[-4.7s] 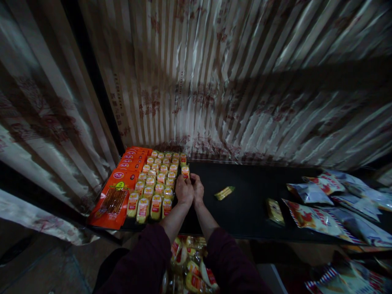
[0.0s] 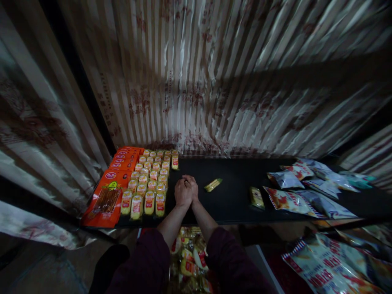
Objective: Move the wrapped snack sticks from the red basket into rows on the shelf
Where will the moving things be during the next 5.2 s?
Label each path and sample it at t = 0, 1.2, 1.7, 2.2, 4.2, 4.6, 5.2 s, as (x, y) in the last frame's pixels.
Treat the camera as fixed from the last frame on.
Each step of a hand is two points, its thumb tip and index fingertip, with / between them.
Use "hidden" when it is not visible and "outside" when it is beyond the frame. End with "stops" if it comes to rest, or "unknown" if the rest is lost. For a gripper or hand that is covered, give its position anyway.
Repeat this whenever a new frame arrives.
yellow wrapped snack with red label: hidden hidden hidden hidden (179, 274) (181, 268) (183, 266)
left hand: (194, 181)/(196, 174) (176, 251)/(183, 247) unknown
right hand: (186, 184)/(181, 179) (179, 247)/(170, 232) outside/(169, 293) outside/(170, 291) (186, 287)/(182, 265) (188, 282)/(186, 262) (191, 278)/(190, 261)

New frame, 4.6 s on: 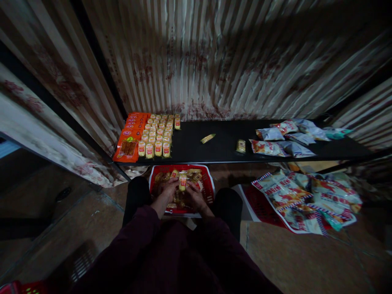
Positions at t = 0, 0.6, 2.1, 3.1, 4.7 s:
yellow wrapped snack with red label: (183, 182) (184, 180) (186, 169) stops
left hand: (182, 182)/(179, 180) (182, 180)/(180, 179) (186, 175)/(185, 174) stops
right hand: (186, 186)/(186, 181) (188, 183)/(188, 179) (187, 177)/(189, 170) (190, 179)/(187, 173) (191, 180)/(187, 173)

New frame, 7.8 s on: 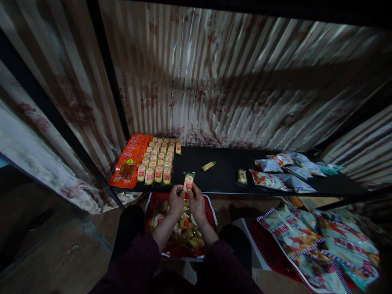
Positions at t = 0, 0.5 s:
yellow wrapped snack with red label: (189, 183) (187, 173)
left hand: (183, 192)/(184, 188) (181, 182)/(185, 179)
right hand: (190, 189)/(190, 183) (189, 178)/(190, 173)

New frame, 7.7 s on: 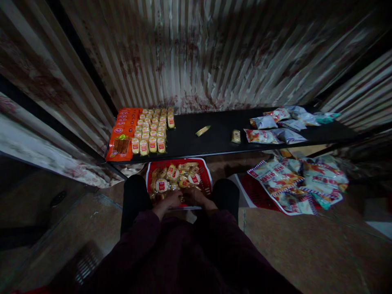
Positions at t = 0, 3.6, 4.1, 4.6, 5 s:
right hand: (183, 199)/(182, 197) (185, 184)/(182, 181) (185, 185)/(184, 180) unknown

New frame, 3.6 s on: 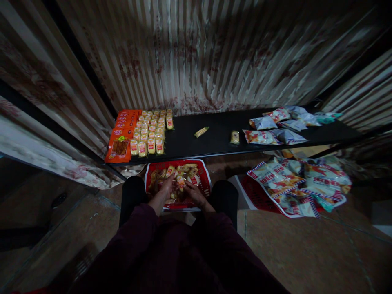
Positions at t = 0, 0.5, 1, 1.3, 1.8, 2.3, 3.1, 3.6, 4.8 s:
yellow wrapped snack with red label: (181, 183) (182, 181) (182, 181) (183, 179) (182, 179) (181, 181) (184, 179) (185, 177) (178, 146)

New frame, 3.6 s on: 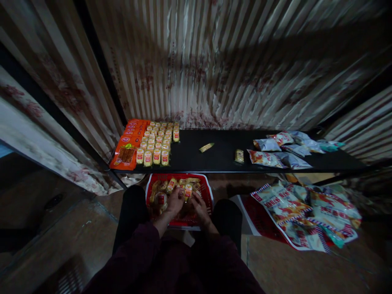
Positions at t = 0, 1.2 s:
yellow wrapped snack with red label: (187, 192) (183, 160)
right hand: (190, 198)/(189, 193) (184, 165)/(183, 161)

